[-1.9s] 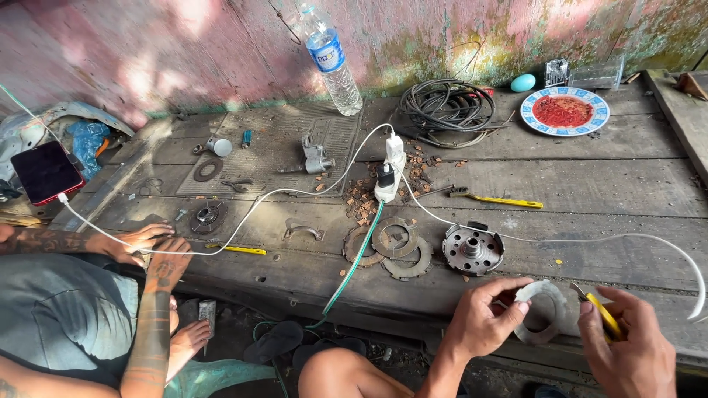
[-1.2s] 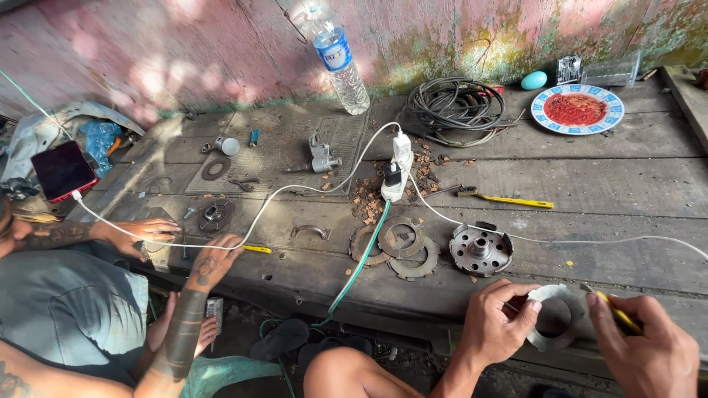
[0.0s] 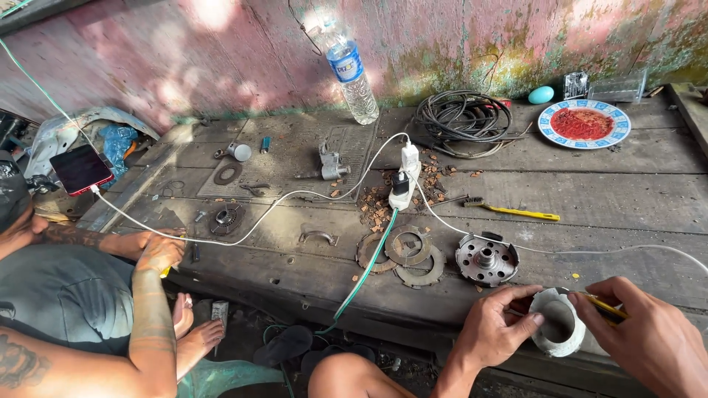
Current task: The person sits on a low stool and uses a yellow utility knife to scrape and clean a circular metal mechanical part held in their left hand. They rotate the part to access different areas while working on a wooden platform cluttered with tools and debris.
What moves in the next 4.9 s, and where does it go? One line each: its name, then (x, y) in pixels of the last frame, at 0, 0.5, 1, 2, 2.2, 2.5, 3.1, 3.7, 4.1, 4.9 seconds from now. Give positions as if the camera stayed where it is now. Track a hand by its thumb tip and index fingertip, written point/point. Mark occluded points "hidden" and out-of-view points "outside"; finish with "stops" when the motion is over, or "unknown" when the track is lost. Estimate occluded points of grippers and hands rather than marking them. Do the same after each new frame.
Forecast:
yellow utility knife: (603, 306) (601, 321) (620, 317) (603, 318) (594, 324) (588, 321) (589, 317) (594, 317) (576, 322) (588, 322)
left hand: (542, 317)/(543, 289) (542, 321)/(542, 297) (546, 325)/(544, 301) (542, 317)/(539, 298) (541, 320)/(540, 301) stops
right hand: (573, 301)/(593, 300) (572, 311)/(597, 328) (588, 305)/(617, 323) (572, 310)/(596, 324) (568, 313)/(593, 323) (563, 312)/(590, 322) (568, 314)/(590, 324) (572, 311)/(595, 324) (555, 319)/(582, 335) (566, 315)/(590, 329)

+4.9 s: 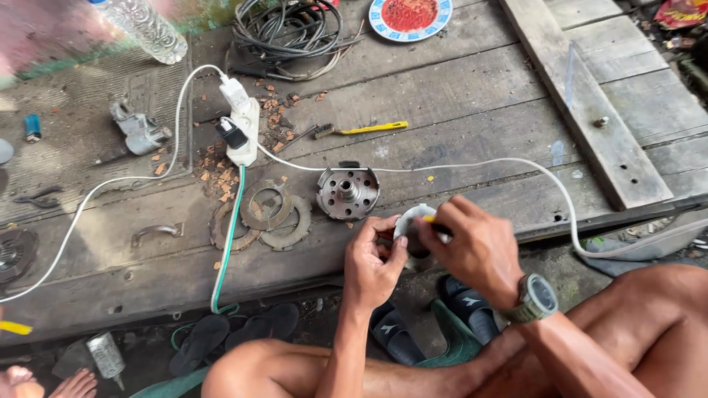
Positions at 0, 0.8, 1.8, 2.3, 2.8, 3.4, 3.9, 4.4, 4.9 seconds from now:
left hand: (404, 239)/(400, 220) (403, 241)/(401, 220) (396, 222)/(396, 220) (395, 240)/(400, 212) (398, 235)/(397, 208) stops
right hand: (420, 226)/(441, 232) (421, 224)/(438, 227) (431, 220)/(443, 215) (429, 218)/(442, 212) (427, 219)/(437, 226) (421, 228)/(430, 233) (417, 234)/(425, 239) (421, 227)/(430, 234) (422, 229)/(432, 235)

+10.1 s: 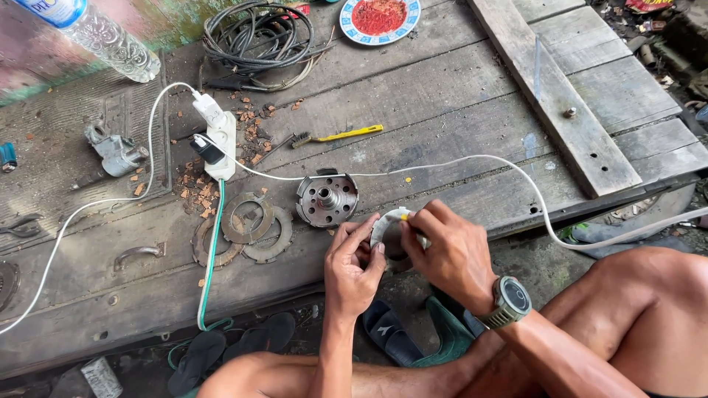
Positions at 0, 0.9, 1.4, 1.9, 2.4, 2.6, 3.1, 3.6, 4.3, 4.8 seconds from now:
yellow utility knife: (412, 223) (413, 223) (406, 226) (399, 233) (400, 231) (404, 224) (403, 227) (402, 229) (415, 216) (415, 216)
left hand: (380, 247)/(377, 215) (380, 247)/(378, 215) (381, 244)/(376, 217) (382, 245)/(374, 223) (382, 244)/(374, 222) (381, 246)/(373, 224) stops
right hand: (404, 225)/(414, 233) (404, 223)/(415, 232) (399, 229)/(407, 234) (390, 234)/(402, 244) (394, 231)/(403, 243) (398, 223)/(408, 237) (397, 227)/(406, 240) (397, 229)/(405, 243) (406, 216)/(417, 223) (406, 216)/(416, 225)

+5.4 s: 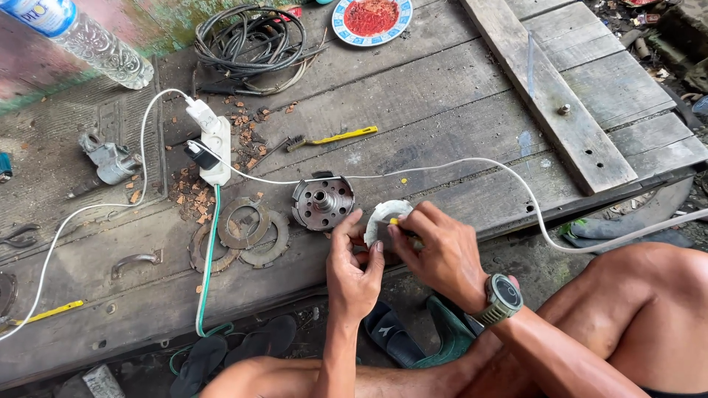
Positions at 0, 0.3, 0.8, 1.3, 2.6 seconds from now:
left hand: (379, 243)/(361, 214) (378, 245)/(373, 227) (377, 245)/(372, 232) (377, 245)/(372, 236) (376, 246)/(372, 240)
right hand: (393, 231)/(403, 232) (396, 224)/(411, 227) (393, 229)/(409, 235) (394, 227)/(410, 234) (398, 223)/(419, 231)

